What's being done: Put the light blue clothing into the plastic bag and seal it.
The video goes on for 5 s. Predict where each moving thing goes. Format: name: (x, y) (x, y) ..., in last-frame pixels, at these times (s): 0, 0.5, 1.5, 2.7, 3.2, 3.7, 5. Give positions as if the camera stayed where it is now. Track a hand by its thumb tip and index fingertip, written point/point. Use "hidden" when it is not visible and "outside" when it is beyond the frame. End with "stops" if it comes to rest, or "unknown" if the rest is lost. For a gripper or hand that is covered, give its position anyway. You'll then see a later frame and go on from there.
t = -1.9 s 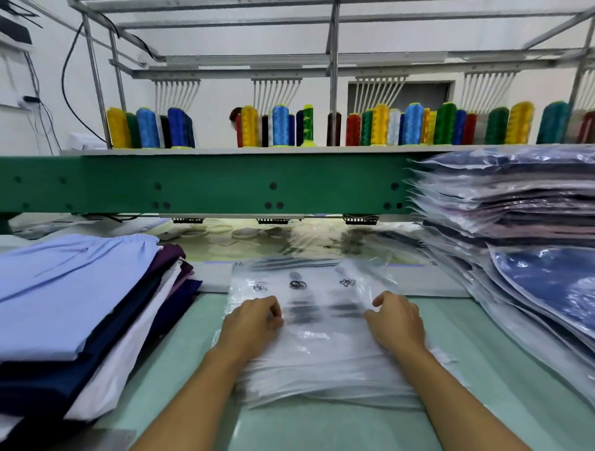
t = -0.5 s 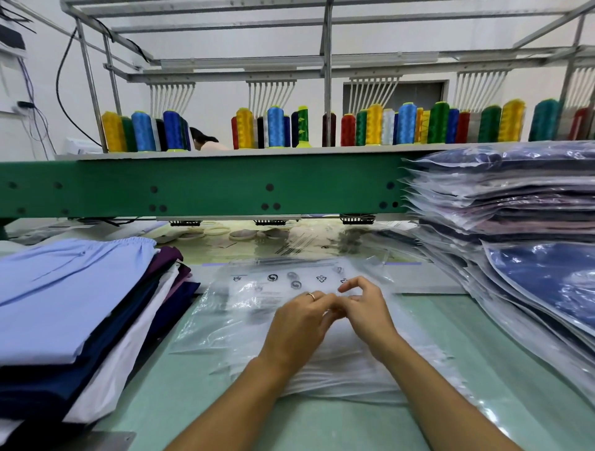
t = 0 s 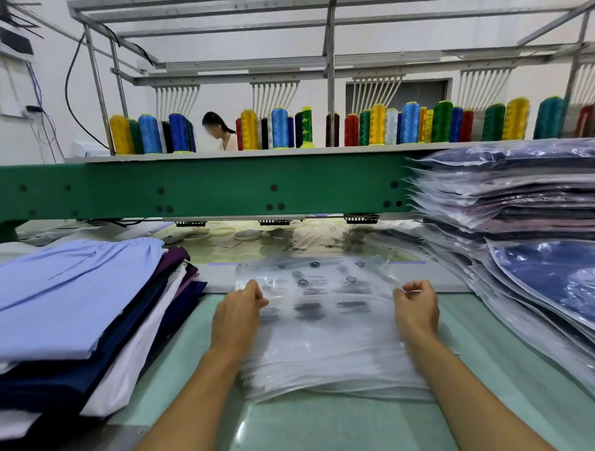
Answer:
light blue folded garment: (67, 292) (67, 292) (67, 292) (67, 292) (67, 292) (80, 284) (134, 280)
clear plastic zip bag: (325, 298) (325, 299) (316, 309) (307, 311) stops
left hand: (260, 298)/(259, 302) (274, 308)/(276, 309) (281, 294)/(275, 297) (293, 326)/(298, 305) (296, 330)/(285, 312) (108, 341)/(125, 275) outside
right hand: (399, 291)/(404, 292) (390, 291)/(393, 292) (329, 297)/(343, 290) (331, 320)/(339, 319) (336, 309)/(337, 299) (117, 301)/(125, 308) (118, 259)/(119, 259)

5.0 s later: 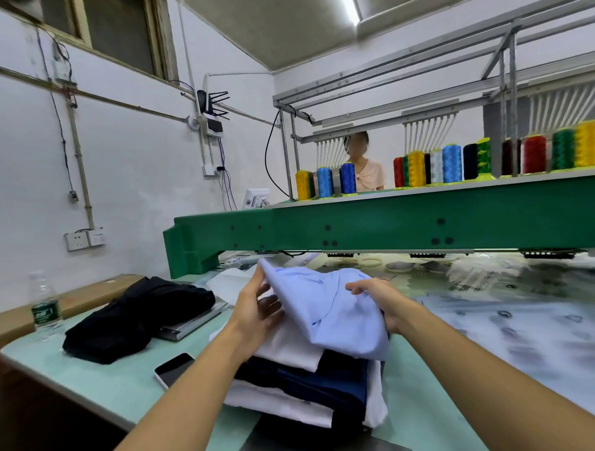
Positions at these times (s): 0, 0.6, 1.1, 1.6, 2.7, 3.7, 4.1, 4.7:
light blue folded garment: (325, 307) (347, 294) (456, 306) outside outside outside outside (581, 323)
clear plastic zip bag: (521, 349) (521, 349) (521, 349) (586, 383) (575, 364) (516, 324) (547, 272) (574, 273)
left hand: (269, 266)/(289, 285) (343, 313)/(370, 285) (466, 357)/(471, 301) (522, 380)/(517, 375) (520, 337)/(529, 337) (572, 282)/(591, 282) outside (560, 318)/(563, 267)
right hand: (352, 293)/(348, 293) (342, 278)/(340, 288) (474, 283)/(474, 284) outside outside outside outside outside

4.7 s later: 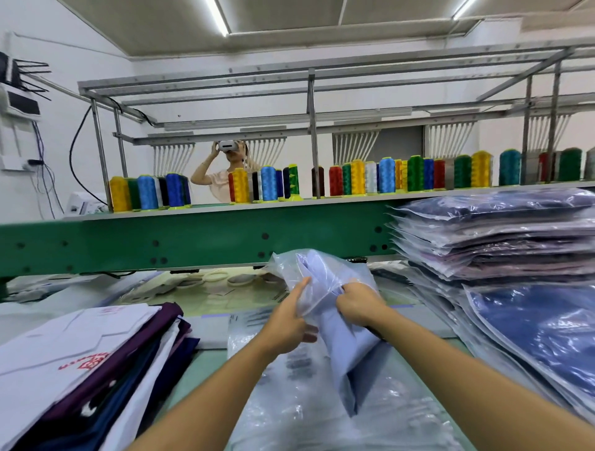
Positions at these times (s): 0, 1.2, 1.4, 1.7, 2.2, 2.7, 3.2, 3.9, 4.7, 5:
light blue folded garment: (339, 321) (309, 327) (310, 335) (310, 338) (315, 345) (310, 345) (317, 354) (318, 359) (314, 354) (314, 354)
clear plastic zip bag: (321, 284) (309, 323) (313, 331) (317, 333) (321, 340) (313, 344) (317, 353) stops
left hand: (303, 325)/(312, 280) (269, 354)/(276, 309) (261, 360)/(281, 325) (262, 370)/(281, 340) (251, 381)/(271, 370) (240, 370)/(251, 366) (239, 395)/(253, 391) (246, 395)/(252, 404) (306, 319)/(300, 302) (300, 323)/(287, 305)

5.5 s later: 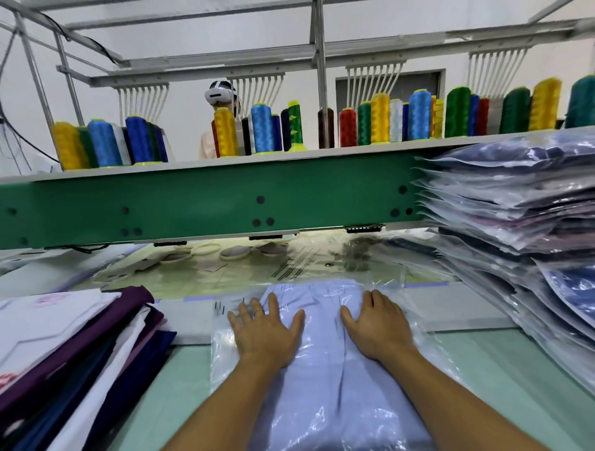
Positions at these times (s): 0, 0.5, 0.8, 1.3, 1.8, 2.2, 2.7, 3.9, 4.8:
light blue folded garment: (330, 358) (330, 358) (330, 358) (330, 358) (330, 358) (347, 358) (355, 362) (306, 347) (306, 345)
clear plastic zip bag: (330, 358) (330, 358) (330, 358) (330, 358) (330, 358) (347, 360) (354, 364) (300, 346) (297, 341)
left hand: (299, 312)/(271, 292) (309, 338)/(307, 311) (306, 392)/(296, 358) (254, 403)/(226, 386) (244, 406)/(250, 383) (260, 395)/(270, 360) (262, 396)/(256, 381) (171, 387)/(152, 398) (151, 398)/(138, 401)
right hand: (345, 305)/(364, 300) (331, 342)/(324, 307) (320, 392)/(319, 354) (393, 391)/(401, 369) outside/(322, 382) (319, 411)/(313, 372) (273, 423)/(283, 430) (380, 379)/(391, 386) (401, 353)/(408, 362)

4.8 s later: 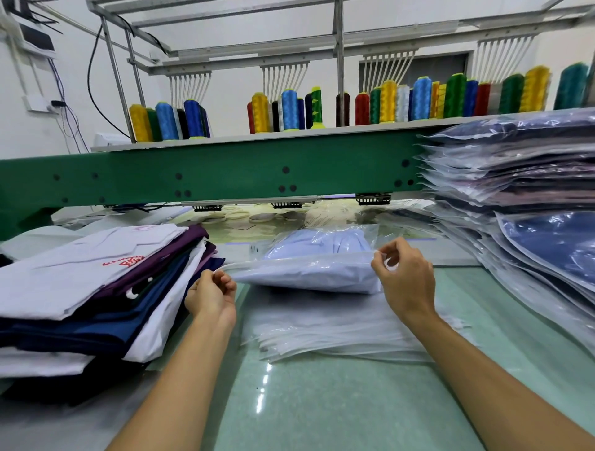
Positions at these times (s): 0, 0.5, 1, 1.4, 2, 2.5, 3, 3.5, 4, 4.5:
light blue folded garment: (318, 262) (314, 257) (296, 269) (300, 259) (339, 192) (473, 223) outside outside (527, 225) (527, 225)
clear plastic zip bag: (311, 262) (312, 258) (296, 271) (297, 263) (334, 199) (459, 230) outside outside (536, 234) (536, 234)
left hand: (220, 279)/(215, 276) (255, 248)/(276, 274) (277, 304)/(283, 285) (279, 278)/(285, 262) (318, 189)/(327, 163) (361, 214)/(358, 197) (499, 220)/(478, 169) (553, 241)/(552, 241) outside outside
right hand: (378, 256)/(382, 259) (372, 246)/(372, 248) (314, 290)/(313, 291) (368, 271)/(373, 263) (377, 255)/(385, 266) (549, 202)/(564, 203) outside outside outside outside

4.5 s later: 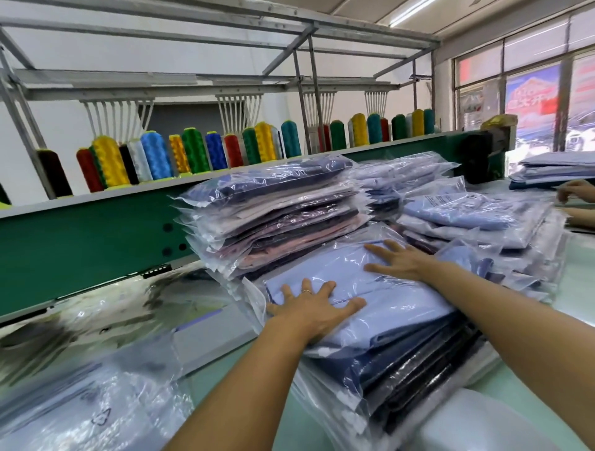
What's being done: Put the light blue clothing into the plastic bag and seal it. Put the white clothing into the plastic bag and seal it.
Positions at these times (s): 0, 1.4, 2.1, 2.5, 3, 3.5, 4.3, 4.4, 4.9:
clear plastic zip bag: (93, 414) outside outside outside outside outside outside outside outside
left hand: (363, 306)/(339, 285) outside outside outside outside outside outside outside outside
right hand: (366, 269)/(366, 245) outside outside outside outside outside outside outside (106, 433)/(104, 433)

